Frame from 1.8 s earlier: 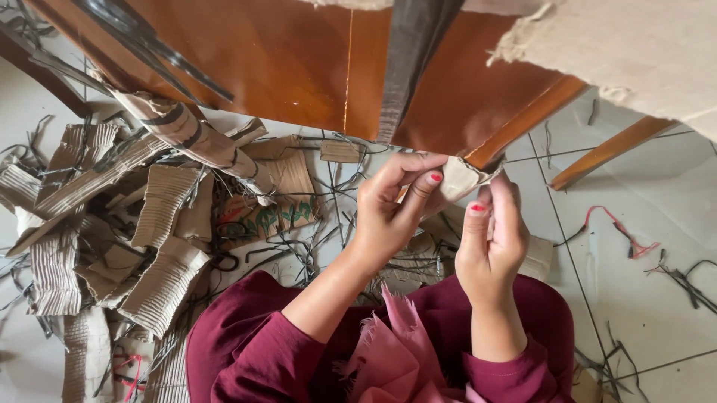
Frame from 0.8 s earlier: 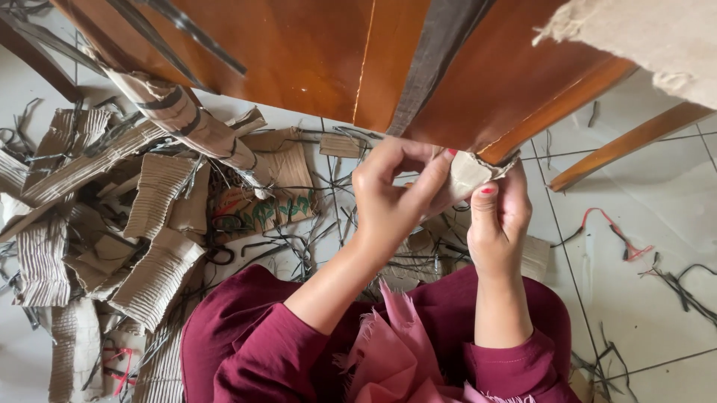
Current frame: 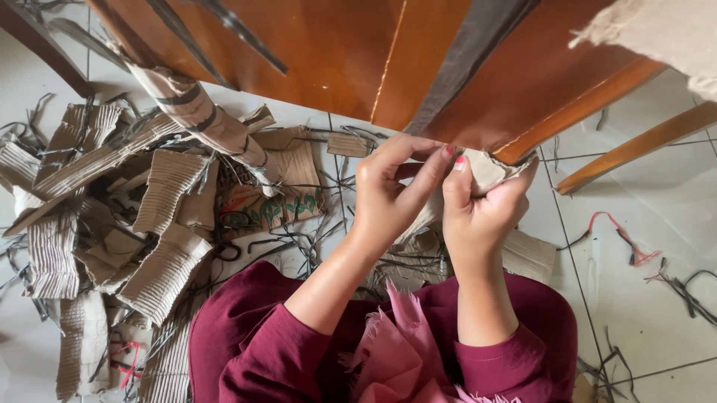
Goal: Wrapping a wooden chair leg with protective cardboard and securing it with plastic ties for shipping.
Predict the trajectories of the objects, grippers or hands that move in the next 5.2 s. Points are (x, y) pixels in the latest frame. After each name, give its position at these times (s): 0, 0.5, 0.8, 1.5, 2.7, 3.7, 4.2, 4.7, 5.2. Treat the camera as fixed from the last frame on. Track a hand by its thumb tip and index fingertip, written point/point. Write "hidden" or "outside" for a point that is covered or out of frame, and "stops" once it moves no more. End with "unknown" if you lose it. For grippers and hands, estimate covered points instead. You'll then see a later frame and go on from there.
gray plastic tie: hidden hidden hidden (504, 202) (470, 157) (480, 200) (499, 216) (509, 208) (495, 209)
cardboard leg wrap: (479, 175) (479, 172) (476, 173) (476, 173) (476, 177) (467, 168) stops
left hand: (446, 151)/(440, 145) (448, 160)/(458, 151) (460, 195)/(463, 161) (471, 196)/(467, 163) (459, 183)/(458, 170) (507, 253)/(523, 244) (475, 214)/(487, 197) (484, 216)/(498, 196) (486, 218)/(497, 204)
right hand: (458, 161)/(514, 140) (460, 164)/(521, 143) (469, 177)/(517, 126) (524, 177)/(534, 153) (499, 182)/(516, 151) (498, 239)/(491, 217) (504, 230)/(507, 226) (503, 247)/(536, 230) (495, 210)/(516, 212)

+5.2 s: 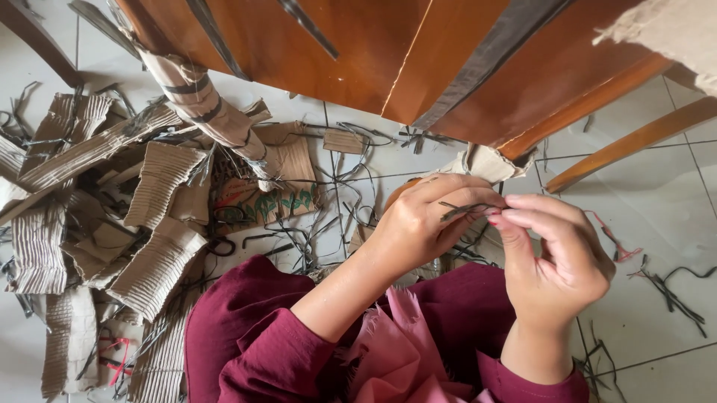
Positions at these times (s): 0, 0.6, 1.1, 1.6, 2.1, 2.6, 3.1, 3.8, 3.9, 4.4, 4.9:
gray plastic tie: (493, 207) (493, 197) (483, 198) (487, 205) (475, 180) (478, 182) (488, 189) (495, 194) (493, 193) (488, 191) (479, 185)
left hand: (483, 216)/(496, 202) (483, 196)/(490, 179) (468, 209)/(476, 204) (478, 232)/(473, 226) (421, 179)/(423, 179) (463, 199)/(463, 178) (469, 198)/(476, 201) (475, 189)/(479, 174) (476, 190)/(477, 173) (466, 202)/(479, 184) (459, 197)/(471, 178)
right hand: (493, 208)/(513, 210) (502, 195)/(499, 200) (496, 215)/(498, 206) (495, 212)/(502, 210) (511, 174)/(519, 177) (509, 175)/(515, 174) (505, 197)/(510, 194) (510, 221)/(509, 217) (497, 229)/(501, 224) (486, 197)/(498, 195) (480, 197)/(484, 195)

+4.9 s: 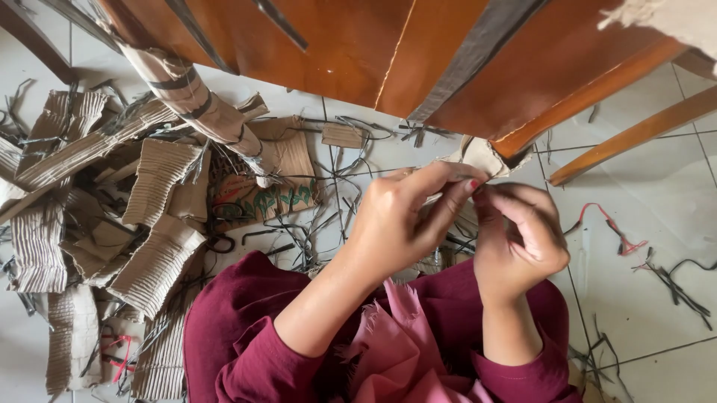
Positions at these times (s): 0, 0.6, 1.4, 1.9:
gray plastic tie: (484, 184) (469, 175) (485, 190) (497, 194)
left hand: (464, 196)/(477, 177) (466, 245)/(480, 163) (471, 196)/(449, 172) (459, 186)/(437, 181)
right hand: (485, 195)/(490, 193) (498, 199)/(492, 189) (492, 205)/(499, 206) (534, 198)/(546, 205)

